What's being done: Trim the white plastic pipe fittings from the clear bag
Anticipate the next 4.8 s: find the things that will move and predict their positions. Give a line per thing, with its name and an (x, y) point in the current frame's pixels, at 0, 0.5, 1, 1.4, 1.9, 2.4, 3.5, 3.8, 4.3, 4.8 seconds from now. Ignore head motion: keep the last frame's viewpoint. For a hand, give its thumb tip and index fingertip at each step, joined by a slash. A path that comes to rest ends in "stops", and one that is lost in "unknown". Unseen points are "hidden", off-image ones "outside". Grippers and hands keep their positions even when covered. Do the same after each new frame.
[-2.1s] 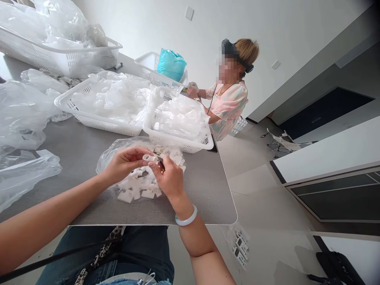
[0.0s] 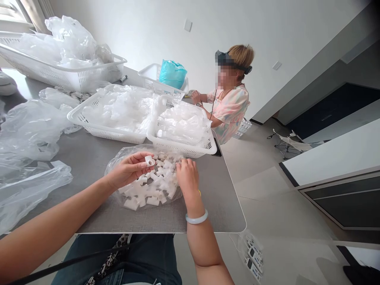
yellow utility knife: (198, 191) (188, 186) stops
white plastic pipe fitting: (150, 161) (152, 164) (149, 154) (153, 163) (155, 159) (156, 161) (154, 162) (150, 157) (143, 151) (152, 160)
left hand: (148, 164)/(152, 157) (150, 165)/(158, 162) (149, 155)/(149, 151) (154, 159)/(151, 165) (158, 161)/(154, 161) (154, 162)/(159, 163) (153, 158)/(152, 159) (149, 158)/(151, 156) (144, 154)/(147, 148) (152, 163)/(157, 156)
right hand: (178, 162)/(175, 164) (157, 175)/(148, 179) (175, 160)/(166, 155) (165, 156)/(157, 152) (158, 159)/(155, 156) (159, 169)/(152, 178) (152, 177)/(146, 179) (145, 180)/(135, 182) (163, 168)/(157, 168) (157, 169)/(148, 163)

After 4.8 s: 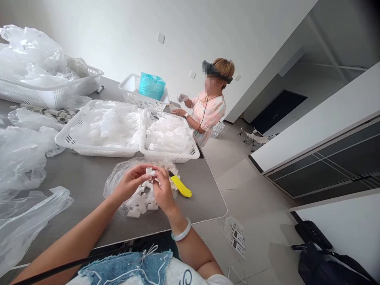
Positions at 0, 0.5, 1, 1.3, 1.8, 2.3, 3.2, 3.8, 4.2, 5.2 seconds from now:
white plastic pipe fitting: (150, 172) (151, 172) (152, 174) (152, 174) (152, 172) (149, 169) (133, 131) (130, 119) (140, 124) (192, 172)
thin translucent plastic bag: hidden hidden hidden hidden hidden hidden hidden (109, 115) (128, 120) (160, 172)
left hand: (152, 175)/(154, 168) (152, 175)/(153, 170) (152, 178)/(152, 176) (152, 177)/(152, 175) (153, 174)/(154, 171) (148, 166)/(146, 173) (121, 135)/(118, 139) (102, 109)/(98, 115) (125, 112)/(118, 116) unknown
right hand: (155, 179)/(146, 176) (170, 171)/(164, 169) (157, 168)/(151, 161) (160, 166)/(155, 164) (153, 170)/(152, 169) (154, 168)/(149, 163) (128, 132)/(128, 131) (127, 116)/(128, 117) (138, 123)/(135, 123) (187, 174)/(181, 172)

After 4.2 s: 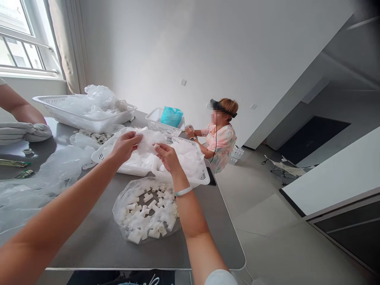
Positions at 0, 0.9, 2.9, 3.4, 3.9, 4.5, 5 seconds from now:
white plastic pipe fitting: (156, 146) (198, 197) hidden hidden hidden hidden hidden
thin translucent plastic bag: (147, 142) (169, 195) hidden (162, 157) stops
right hand: (154, 146)/(152, 145) (192, 199)/(187, 196) unknown

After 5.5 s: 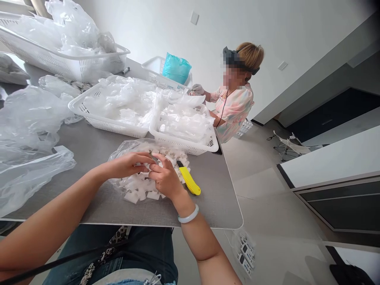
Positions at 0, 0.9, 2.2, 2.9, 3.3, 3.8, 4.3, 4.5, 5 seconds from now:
white plastic pipe fitting: (149, 165) (148, 153) (147, 154) (151, 159) (147, 150) (147, 156) (146, 151) (145, 149) (153, 158)
left hand: (150, 166)/(155, 168) (149, 155)/(151, 153) (151, 147)/(151, 151) (155, 162)/(153, 158) (153, 155)/(154, 151) (152, 151)/(157, 154) unknown
right hand: (152, 172)/(145, 179) (172, 161)/(162, 159) (156, 172)/(146, 176) (157, 168)/(158, 170) (176, 155)/(171, 157) (156, 170)/(146, 173) (156, 167)/(149, 168) (173, 156)/(165, 156) (157, 168)/(147, 162)

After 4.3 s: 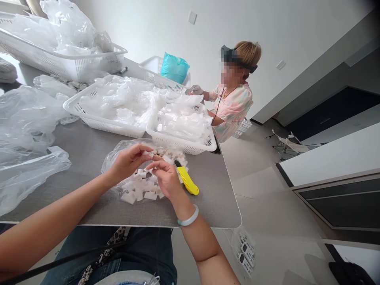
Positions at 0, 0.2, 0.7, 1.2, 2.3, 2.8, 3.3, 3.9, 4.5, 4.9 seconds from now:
white plastic pipe fitting: (143, 151) (142, 149) (151, 158) hidden (141, 149) (149, 154) (149, 150) (151, 161) stops
right hand: (154, 167)/(146, 168) (170, 156)/(162, 155) (155, 168)/(144, 162) (162, 160)/(156, 155) (158, 167)/(145, 158) (155, 167)/(145, 157) (162, 159)/(159, 156) (154, 163)/(153, 158) stops

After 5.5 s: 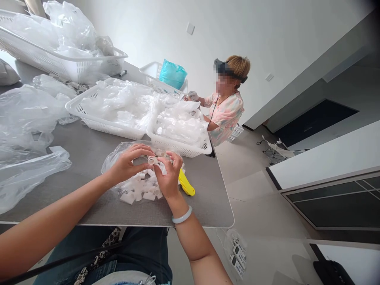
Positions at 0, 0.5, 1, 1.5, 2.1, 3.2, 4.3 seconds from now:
yellow utility knife: (186, 184) (186, 184) (184, 174) (164, 158) (163, 158) (163, 165) (164, 164)
left hand: (154, 166)/(153, 157) (150, 162)/(153, 156) (152, 158)/(155, 153) (152, 156)/(153, 154) (152, 160)/(152, 154) (152, 160)/(156, 153) (155, 164)/(156, 160)
right hand: (154, 164)/(154, 159) (170, 160)/(163, 156) (183, 177)/(179, 169) (159, 157)/(160, 162) (147, 165)/(159, 169) (148, 163)/(157, 171) (152, 163)/(160, 171)

